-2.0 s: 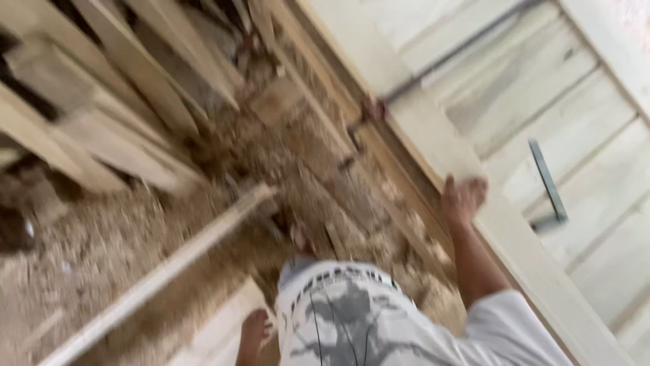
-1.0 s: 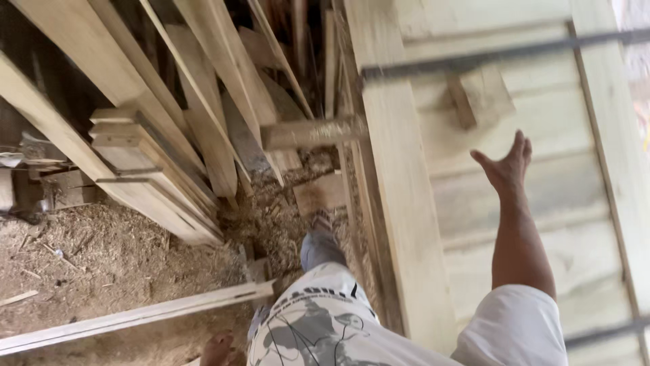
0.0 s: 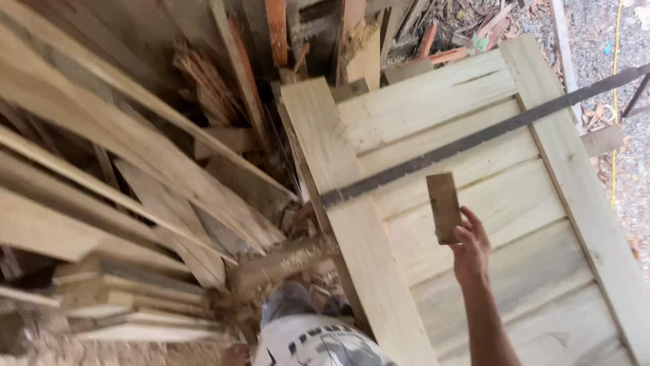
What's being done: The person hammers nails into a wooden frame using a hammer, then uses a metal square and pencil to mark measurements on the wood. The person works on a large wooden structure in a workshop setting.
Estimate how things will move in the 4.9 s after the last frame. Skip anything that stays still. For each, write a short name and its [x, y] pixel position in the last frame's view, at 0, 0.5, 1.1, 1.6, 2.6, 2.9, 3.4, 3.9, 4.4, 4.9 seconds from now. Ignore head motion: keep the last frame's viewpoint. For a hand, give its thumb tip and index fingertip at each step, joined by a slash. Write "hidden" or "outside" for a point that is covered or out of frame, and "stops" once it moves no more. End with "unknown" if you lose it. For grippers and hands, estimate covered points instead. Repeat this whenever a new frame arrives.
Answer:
left hand: [252, 328]/[254, 327] [245, 245]/[247, 248] [289, 234]/[286, 237] [315, 317]/[310, 311] outside outside outside outside outside outside
right hand: [458, 226]/[463, 206] [376, 5]/outside [386, 277]/[394, 271] outside outside outside outside outside outside outside

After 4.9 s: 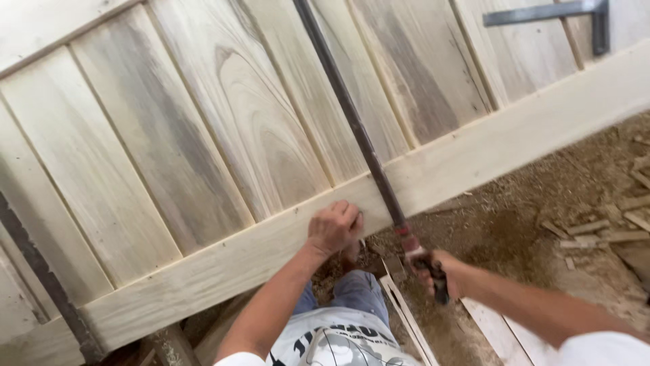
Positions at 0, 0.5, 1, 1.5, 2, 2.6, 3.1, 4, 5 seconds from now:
pipe clamp with red jaw and crank: [340, 91] [334, 82] [338, 97] [341, 95] [342, 91] [346, 87] [343, 72] [322, 37] [350, 157]
left hand: [358, 212]/[352, 215] [358, 214]/[353, 216] [359, 215]/[352, 217] [361, 212]/[353, 214] [363, 209]/[358, 212] [364, 211]/[356, 214] [361, 204]/[352, 208] [324, 4]/[322, 21] [396, 300]/[407, 274]
right hand: [420, 254]/[416, 265] [426, 258]/[411, 263] [406, 255]/[406, 254] [396, 242]/[403, 236] [427, 240]/[432, 236] [410, 277]/[412, 265] [424, 251]/[430, 238] [405, 243]/[419, 231] [482, 254]/[480, 229]

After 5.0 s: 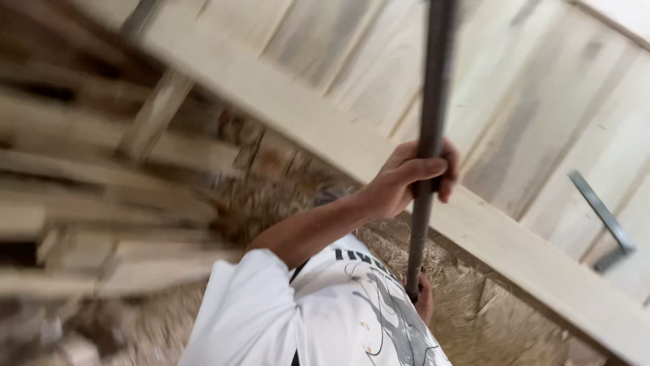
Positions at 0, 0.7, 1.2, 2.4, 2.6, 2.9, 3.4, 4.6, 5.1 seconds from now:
pipe clamp with red jaw and crank: [432, 132] [11, 323] outside [50, 159] [48, 159] hidden hidden hidden hidden
left hand: [440, 164]/[448, 170] outside/[46, 307] outside/[13, 220] [59, 145]/[61, 153] [56, 146]/[58, 155] [102, 146]/[95, 146] [254, 182]/[256, 181] [437, 270]/[430, 268] [479, 335]/[474, 324]
right hand: [402, 286]/[419, 272] [329, 249]/[326, 220] [278, 163]/[279, 138] [269, 155]/[277, 127] [269, 155]/[277, 127] [262, 155]/[273, 128] [350, 276]/[355, 279] outside outside

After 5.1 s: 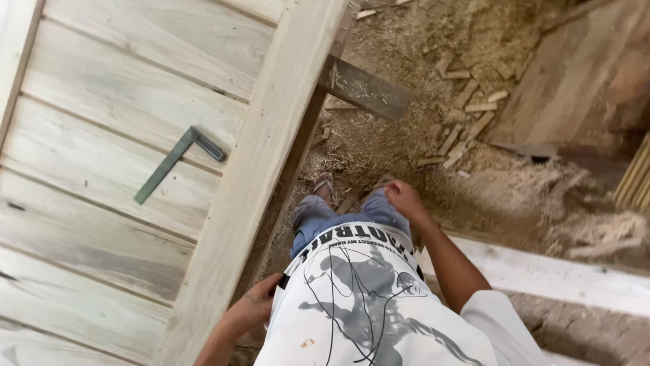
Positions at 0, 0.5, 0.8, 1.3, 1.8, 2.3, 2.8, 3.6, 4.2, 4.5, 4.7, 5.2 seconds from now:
metal try square: [175, 156] [175, 156] [175, 156] [175, 156] [175, 156] [181, 94] [321, 5] [315, 1] [316, 0] [315, 1] outside outside
yellow pencil: hidden hidden hidden [410, 122] [420, 48] [416, 21] [379, 2] [374, 5] [375, 4] [375, 2] outside outside
left hand: [289, 297]/[292, 281] [369, 262]/[377, 265] [395, 279]/[403, 284] [420, 139]/[415, 146] [228, 125]/[196, 142] [241, 90]/[233, 90] [362, 19]/[348, 3] [353, 27]/outside [355, 30]/outside unknown
right hand: [386, 189]/[385, 188] [430, 141]/[427, 142] [447, 131]/[443, 132] [426, 132]/[410, 120] [405, 49]/[396, 47] [397, 21]/[394, 27] [363, 9]/[361, 15] [359, 6]/[357, 10] [360, 3]/[359, 7] [360, 3]/[358, 6] outside/[365, 2] outside

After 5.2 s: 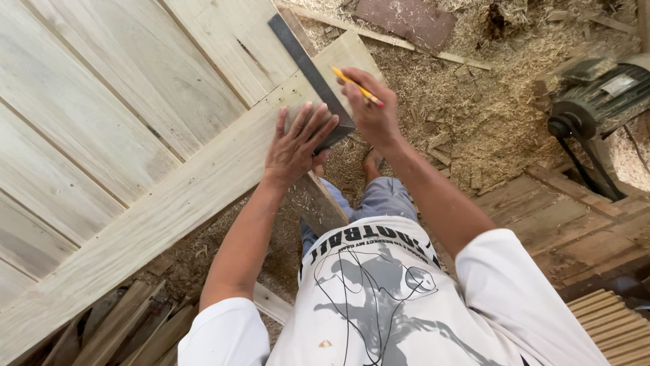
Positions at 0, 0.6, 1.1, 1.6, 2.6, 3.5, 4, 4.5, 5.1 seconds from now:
metal try square: [317, 80] [317, 81] [323, 87] [265, 140] outside outside outside outside outside
yellow pencil: [357, 86] [346, 100] [441, 171] [515, 206] outside outside outside outside outside
left hand: [328, 150]/[335, 117] [330, 150]/[335, 117] [333, 148]/[336, 119] [322, 174]/[313, 177] outside outside outside outside outside
right hand: [353, 84]/[345, 72] [339, 98]/[335, 86] [438, 170]/[433, 171] [512, 194]/[503, 201] outside outside outside outside outside

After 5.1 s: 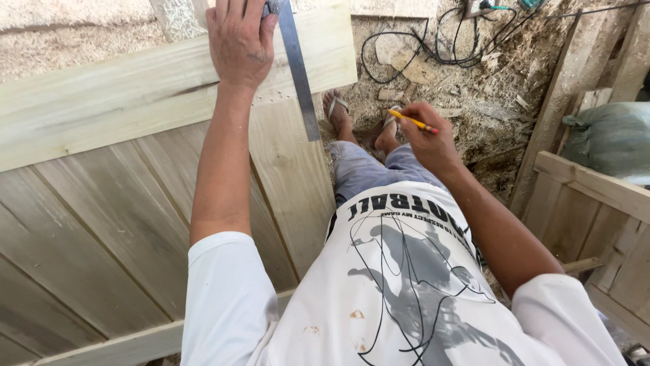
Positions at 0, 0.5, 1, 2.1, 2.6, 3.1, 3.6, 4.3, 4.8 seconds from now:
metal try square: [297, 63] [296, 59] [295, 61] [192, 194] [366, 243] [330, 212] [244, 47] outside outside
yellow pencil: [413, 122] [333, 58] [311, 51] hidden hidden hidden hidden hidden hidden
left hand: [274, 18]/outside [275, 14]/outside [272, 17]/outside [235, 231]/[245, 214] [387, 271]/[398, 250] [351, 238]/[360, 231] [269, 103]/[285, 97] outside outside
right hand: [402, 121]/[402, 117] [329, 62]/[326, 39] [306, 60]/[305, 34] [500, 102]/[497, 108] outside [444, 36]/[449, 42] outside unknown

